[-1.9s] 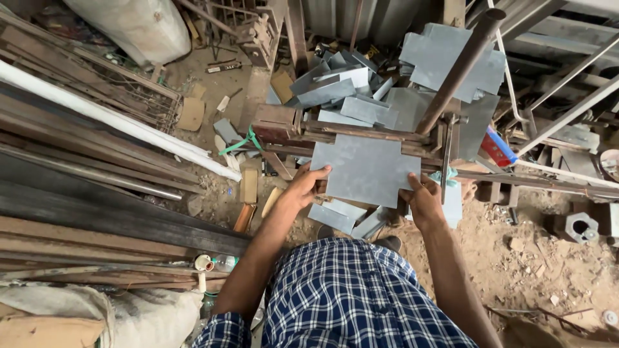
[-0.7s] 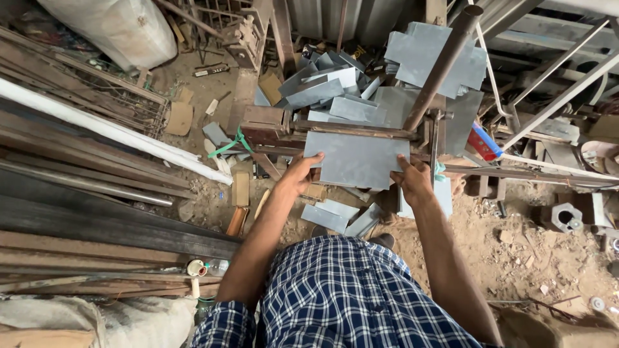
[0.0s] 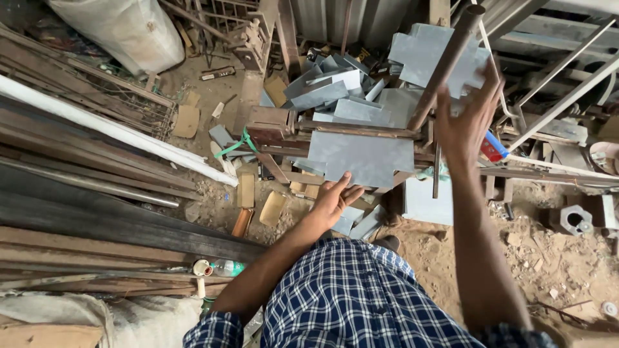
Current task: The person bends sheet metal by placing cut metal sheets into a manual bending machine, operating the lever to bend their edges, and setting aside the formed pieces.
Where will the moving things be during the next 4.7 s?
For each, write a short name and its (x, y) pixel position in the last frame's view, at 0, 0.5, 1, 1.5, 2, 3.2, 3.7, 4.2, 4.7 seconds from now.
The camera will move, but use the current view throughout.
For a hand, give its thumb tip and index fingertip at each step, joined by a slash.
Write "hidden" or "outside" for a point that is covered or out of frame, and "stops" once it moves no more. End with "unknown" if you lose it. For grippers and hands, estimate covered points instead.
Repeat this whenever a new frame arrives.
notched grey metal sheet: (360, 157) (359, 160) (357, 157) (358, 158) (359, 157) (346, 149) (350, 159) (358, 158) (361, 158)
rusty pipe lever handle: (445, 69) (437, 76) (436, 75) (438, 77) (449, 102) (433, 121) (404, 185) (410, 179) (412, 184)
left hand: (346, 175)/(348, 183) (344, 179)/(347, 187) (342, 175)/(344, 182) (342, 177)/(338, 192) (344, 182)/(336, 200) (330, 174)/(335, 182) (338, 176)/(345, 180) (347, 183)/(316, 166) (358, 212)/(363, 173)
right hand: (444, 90)/(491, 64) (449, 43)/(468, 4) (454, 35)/outside (454, 43)/(467, 10) (465, 87)/(475, 66) (437, 96)/(435, 86) (390, 216)/(398, 188) (400, 213)/(422, 187) (403, 214)/(424, 189)

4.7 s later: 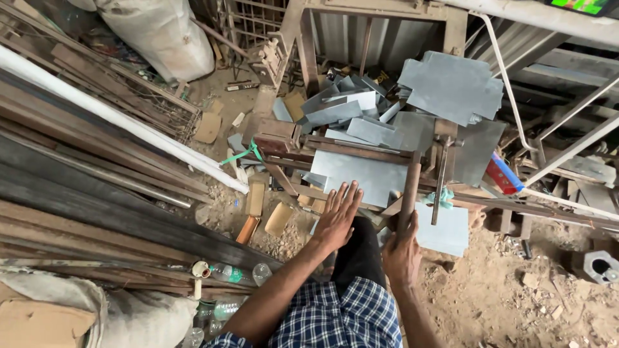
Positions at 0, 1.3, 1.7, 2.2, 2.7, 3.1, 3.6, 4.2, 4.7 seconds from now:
notched grey metal sheet: (360, 174) (358, 171) (381, 144) (377, 142) (372, 172) (366, 208) (378, 185) (345, 177) (367, 188)
rusty pipe lever handle: (407, 205) (423, 202) (442, 94) stops
left hand: (353, 227)/(359, 189) (359, 203)/(363, 181) (382, 158)/(374, 125) (389, 143)/(373, 115) (340, 158)/(360, 148) (349, 186)/(349, 187) (307, 161)/(323, 171) (299, 183)/(305, 182) (323, 186)/(328, 191)
right hand: (395, 234)/(419, 211) (480, 213)/(435, 193) (429, 152)/(449, 137) (403, 157)/(417, 152) (427, 204)/(413, 201) (408, 200)/(381, 202) (379, 210)/(395, 193) (422, 194)/(393, 189) (418, 200)/(410, 200)

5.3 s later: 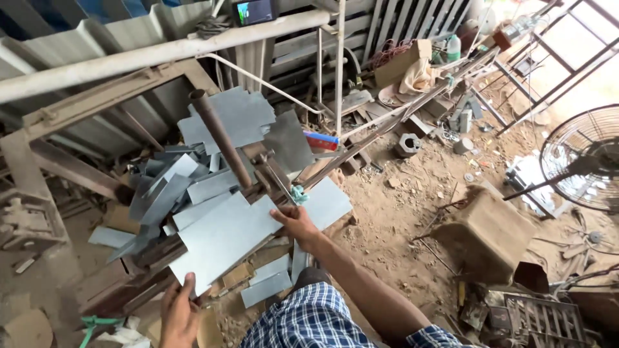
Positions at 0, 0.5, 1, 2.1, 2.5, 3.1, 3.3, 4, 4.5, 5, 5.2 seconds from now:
rusty pipe lever handle: (221, 139) (221, 139) (221, 139) (221, 139) (221, 139) (221, 139) (221, 139) (229, 150) (253, 183) (264, 173) (264, 174)
left hand: (189, 277)/(193, 275) (195, 271)/(199, 268) (195, 286)/(200, 281) (176, 267)/(184, 263) (176, 261)/(186, 261) (175, 263)/(184, 260) (171, 269)/(182, 267) (181, 284)/(217, 260) (184, 286)/(218, 259) (206, 258)/(214, 251) (216, 254)/(221, 253)
right hand: (273, 212)/(270, 213) (276, 208)/(270, 211) (271, 219)/(272, 219) (259, 209)/(261, 212) (260, 207)/(261, 210) (257, 207)/(258, 209) (257, 193)/(264, 183) (208, 129)/(201, 113) (238, 188)/(247, 178) (218, 188)/(252, 170) (232, 200)/(251, 181)

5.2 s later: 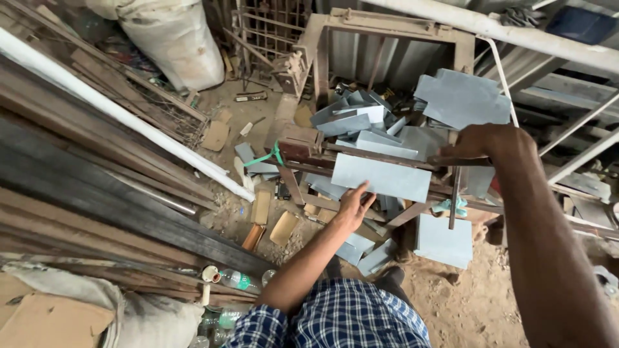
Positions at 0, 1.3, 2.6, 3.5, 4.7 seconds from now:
notched grey metal sheet: (381, 175) (381, 174) (378, 172) (367, 170) (372, 175)
rusty pipe lever handle: (469, 160) (431, 208) (426, 207) (434, 195) (478, 218)
left hand: (365, 184)/(366, 187) (369, 176)/(368, 179) (379, 178)/(356, 181) (369, 174)/(362, 172) (376, 181)/(365, 182)
right hand: (437, 154)/(459, 155) (415, 236)/(441, 205) (415, 239)/(441, 210) (414, 241)/(447, 210) (458, 261)/(460, 275)

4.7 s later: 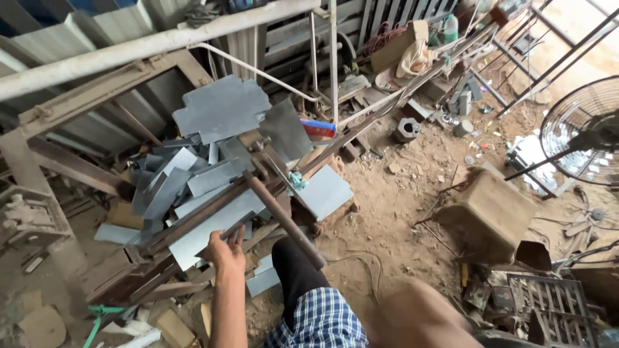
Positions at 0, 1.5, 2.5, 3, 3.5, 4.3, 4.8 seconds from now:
notched grey metal sheet: (215, 228) (199, 205) (206, 206) (200, 206) (201, 207) (139, 188) hidden
rusty pipe lever handle: (284, 220) (213, 133) (221, 125) stops
left hand: (221, 231)/(216, 238) (166, 224)/(185, 212) (201, 207)/(196, 223) (199, 209)/(221, 215) (196, 202)/(211, 206) (118, 204)/(137, 200) (231, 233)/(188, 206)
right hand: (302, 268)/(314, 272) (214, 125)/(214, 106) (242, 188)/(254, 177) (248, 185)/(258, 180) (240, 191)/(243, 189) (286, 217)/(268, 217) (281, 195)/(270, 208)

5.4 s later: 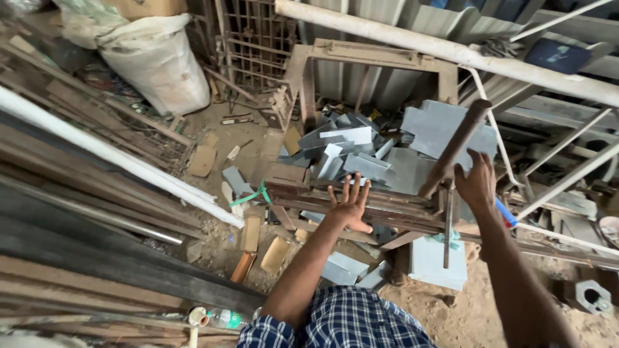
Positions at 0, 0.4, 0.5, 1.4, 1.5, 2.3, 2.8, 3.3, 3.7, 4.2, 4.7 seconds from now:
notched grey metal sheet: (450, 132) (453, 133) (454, 134) (535, 190) (544, 214) (420, 268) (379, 258) (374, 244) (375, 242) (376, 237) (377, 230)
left hand: (370, 233)/(368, 180) (370, 229)/(368, 179) (370, 229)/(369, 179) (369, 230)/(369, 181) (372, 229)/(368, 182) (363, 245)/(364, 242) (327, 247)/(328, 243) (322, 229)/(324, 228) (324, 226)/(328, 226) (329, 223)/(328, 222) (328, 209)/(329, 209)
right hand: (458, 167)/(469, 151) (449, 176)/(447, 159) (454, 173)/(450, 162) (583, 185)/(583, 181) (591, 203)/(590, 197) (454, 242)/(449, 233) (457, 255)/(444, 257) (421, 249)/(417, 250) (422, 248)/(423, 247) (425, 239)/(420, 238) (425, 232)/(422, 233)

